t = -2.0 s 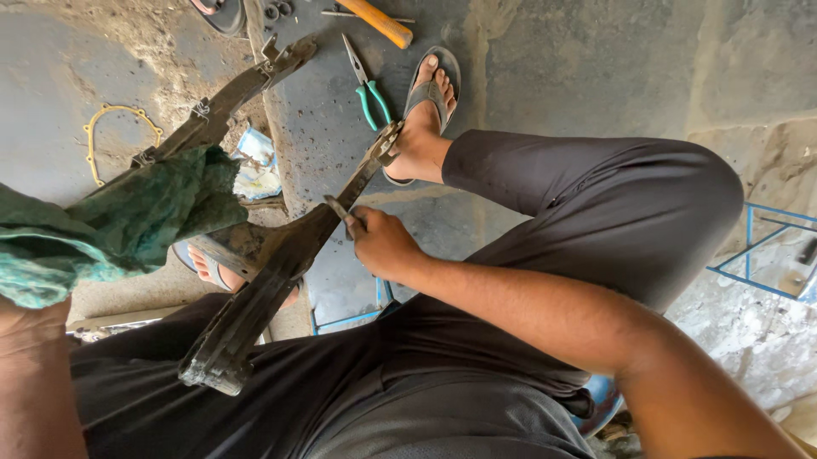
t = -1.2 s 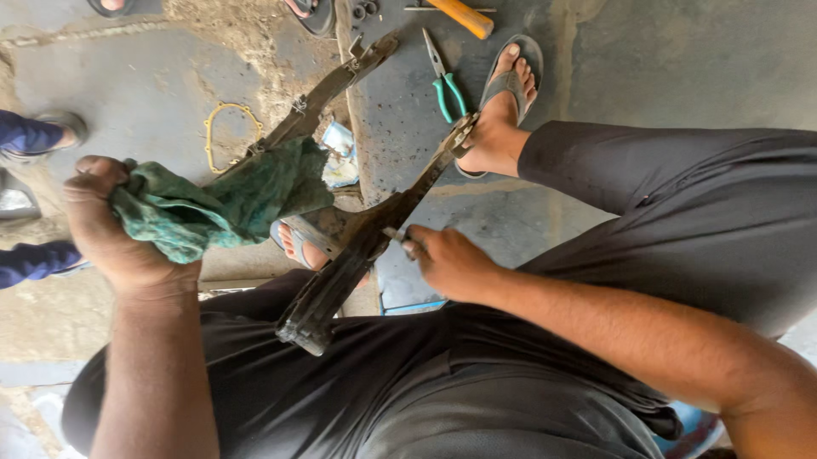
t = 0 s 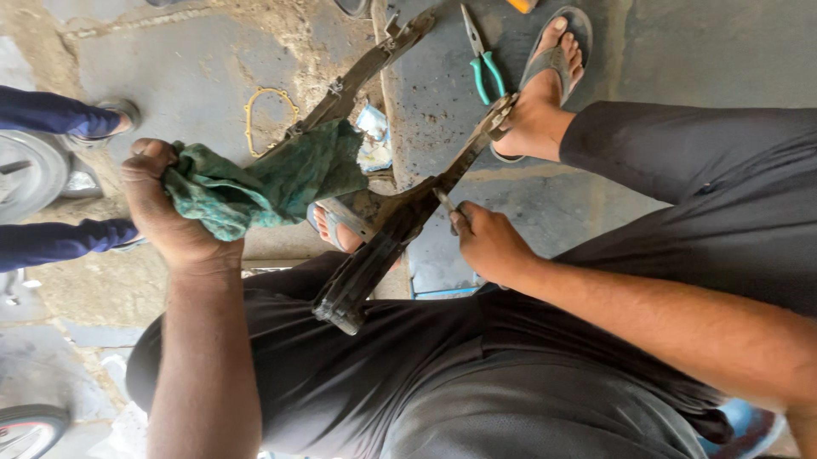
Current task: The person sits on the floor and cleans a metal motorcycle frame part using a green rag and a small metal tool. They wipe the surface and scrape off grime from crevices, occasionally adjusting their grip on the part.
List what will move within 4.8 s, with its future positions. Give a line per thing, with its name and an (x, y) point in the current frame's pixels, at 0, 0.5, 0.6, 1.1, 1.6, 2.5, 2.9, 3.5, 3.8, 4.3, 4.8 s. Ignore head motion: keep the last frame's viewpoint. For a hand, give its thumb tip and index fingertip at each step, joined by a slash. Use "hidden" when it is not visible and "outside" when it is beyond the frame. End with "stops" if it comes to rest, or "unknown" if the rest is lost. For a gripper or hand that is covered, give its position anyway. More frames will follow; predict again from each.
small flat metal scraper: (454, 215) (449, 256) (463, 258) (466, 246) (464, 263) (440, 326) (454, 305) (454, 307) (444, 313) (453, 294) (455, 293)
left hand: (150, 149)/(158, 164) (146, 150)/(161, 166) (155, 152)/(164, 162) (160, 155)/(168, 171) (165, 157)/(174, 167) (169, 148)/(185, 169) (165, 142)/(189, 171) (155, 139)/(190, 177) (156, 144)/(184, 177) stops
right hand: (453, 224)/(459, 242) (448, 259)/(447, 264) (454, 245)/(453, 244) (454, 218)/(447, 225) (440, 231)/(440, 230) (410, 292)/(407, 309) (427, 272)/(430, 289) (429, 271)/(427, 286) (417, 278)/(417, 294) (427, 255)/(426, 270) (425, 262)/(424, 273)

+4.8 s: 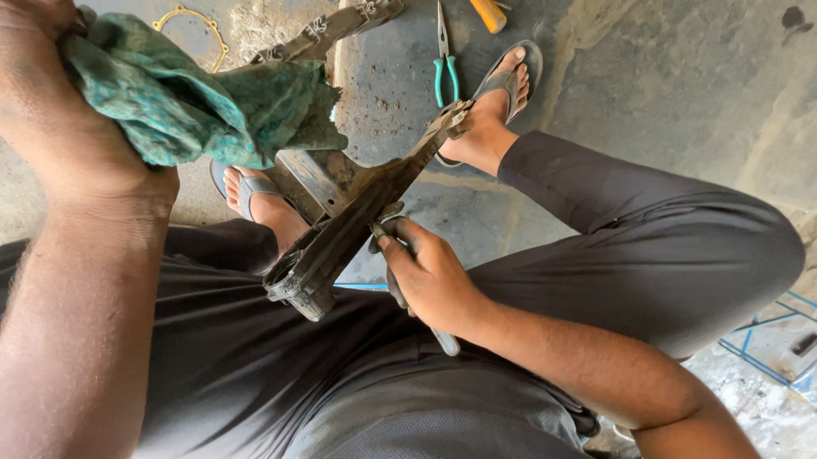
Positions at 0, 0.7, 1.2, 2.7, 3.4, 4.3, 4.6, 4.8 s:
green rag: (202, 102) (209, 99) (206, 98) (227, 100) (235, 116) (235, 105) stops
small flat metal scraper: (411, 288) (394, 252) (377, 285) (415, 157) (380, 149) (391, 161) (389, 163) (374, 160)
left hand: (38, 10)/(79, 70) (37, 9)/(88, 77) (50, 10)/(92, 77) outside/(102, 14) (110, 28)/(130, 57) (102, 6)/(132, 35) (95, 0)/(129, 29) (103, 11)/(132, 35)
right hand: (385, 250)/(378, 263) (383, 254)/(390, 248) (374, 275)/(394, 267) (409, 165)/(403, 155) (377, 153)/(366, 152) (385, 171)/(376, 169) (384, 171)/(378, 170) (381, 172)/(370, 175)

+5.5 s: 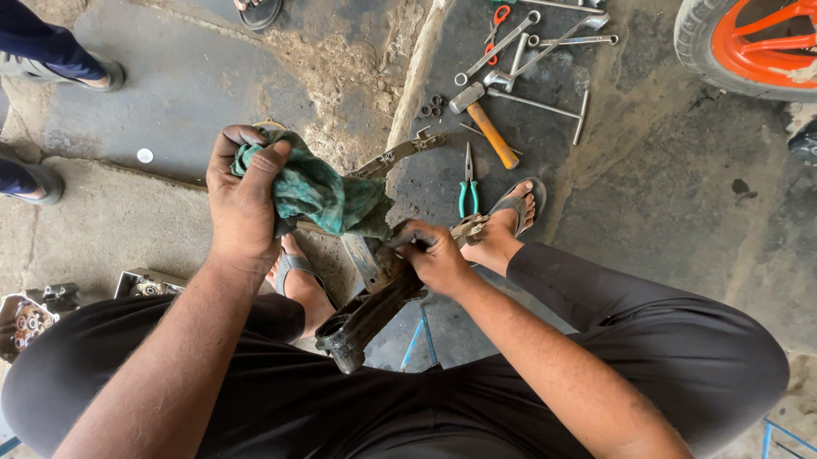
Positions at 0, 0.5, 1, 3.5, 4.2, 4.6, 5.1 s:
dark metal motorcycle swingarm: (369, 261) (369, 258) (376, 260) (286, 110) (268, 92) (256, 83) (275, 111)
green rag: (317, 191) (316, 187) (328, 188) (221, 74) (213, 19) (214, 35) (430, 32)
small flat metal scraper: (403, 242) (396, 229) (487, 165) (448, 161) stops
left hand: (280, 147)/(262, 143) (281, 147)/(262, 142) (297, 147)/(282, 139) (177, 21)/(154, 29) outside outside outside
right hand: (396, 249)/(389, 247) (386, 240)/(382, 240) (471, 175)/(464, 159) (365, 162)/(370, 114) (374, 198)/(373, 189) (217, 85)/outside outside

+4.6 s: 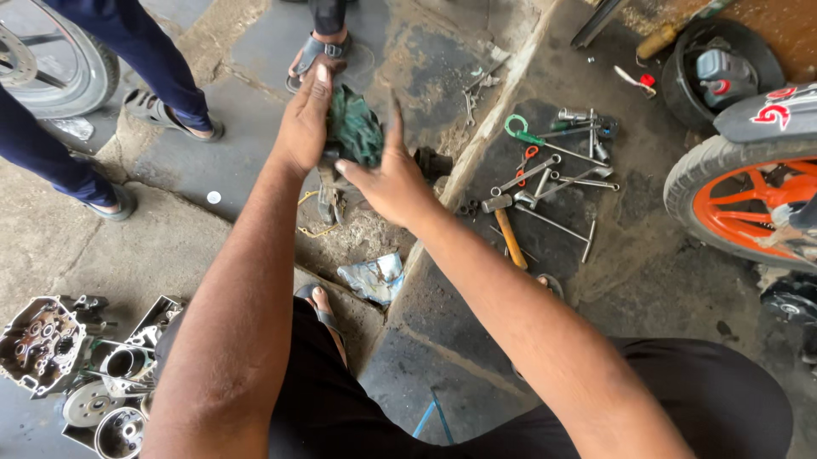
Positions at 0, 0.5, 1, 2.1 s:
dark metal motorcycle swingarm: (364, 163) (370, 185) (387, 165) (379, 175)
green rag: (354, 128) (530, 159) (677, 390) outside
left hand: (319, 73)/(333, 59) (342, 91)/(342, 102) (338, 97)/(326, 100) (335, 109)/(330, 115)
right hand: (348, 160)/(397, 93) (651, 154)/(623, 156) (784, 365)/(746, 399) outside

